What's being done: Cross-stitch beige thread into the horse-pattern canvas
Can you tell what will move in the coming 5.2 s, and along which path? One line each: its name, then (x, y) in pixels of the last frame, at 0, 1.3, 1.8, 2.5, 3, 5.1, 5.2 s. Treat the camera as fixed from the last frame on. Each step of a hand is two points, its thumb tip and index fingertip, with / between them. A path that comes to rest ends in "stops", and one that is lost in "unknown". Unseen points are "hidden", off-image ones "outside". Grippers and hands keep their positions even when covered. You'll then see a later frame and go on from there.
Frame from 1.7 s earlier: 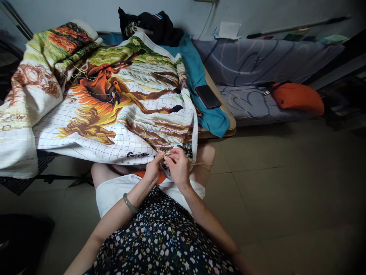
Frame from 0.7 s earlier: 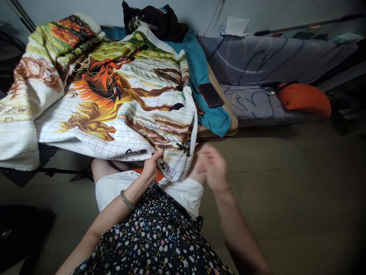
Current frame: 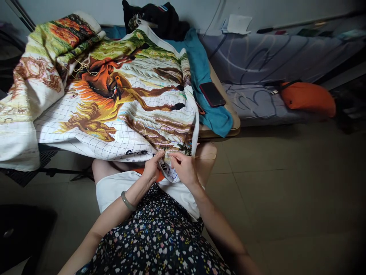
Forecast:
needle with beige thread: (169, 156) (165, 156) (167, 154) (169, 156) (167, 157) (193, 153) (170, 159)
right hand: (172, 157)/(167, 155) (168, 157)/(165, 159) (167, 155)/(170, 155) (172, 158)/(170, 156) (170, 158)/(167, 155) (200, 153)/(195, 151) (175, 161)/(172, 159)

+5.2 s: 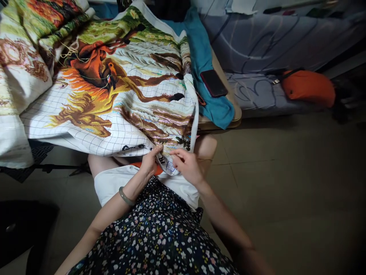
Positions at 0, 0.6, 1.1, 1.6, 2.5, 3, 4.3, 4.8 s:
needle with beige thread: (169, 153) (168, 150) (165, 148) (163, 151) (163, 152) (163, 152) (166, 146) (166, 147)
right hand: (174, 155)/(171, 153) (171, 152)/(166, 150) (168, 152)/(167, 147) (165, 152)/(164, 154) (164, 152)/(164, 152) (165, 151)/(164, 152) (168, 146)/(167, 146) unknown

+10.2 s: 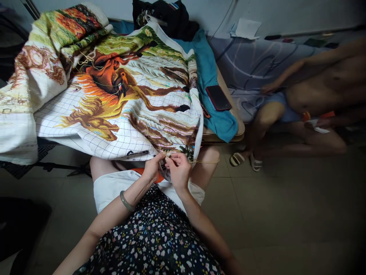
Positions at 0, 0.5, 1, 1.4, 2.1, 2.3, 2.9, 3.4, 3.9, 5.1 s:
needle with beige thread: (169, 155) (188, 158) (214, 161) (169, 157) (168, 157) (168, 156) (165, 159) (165, 158) (165, 158) (244, 160)

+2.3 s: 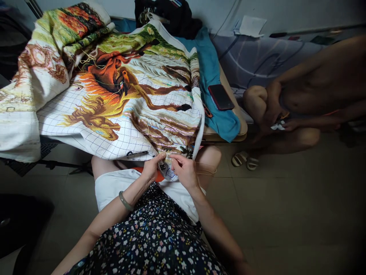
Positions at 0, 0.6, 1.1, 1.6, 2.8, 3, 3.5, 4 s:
needle with beige thread: (169, 156) (166, 158) (166, 158) (166, 158) (247, 161) (268, 161) (170, 157) (168, 155)

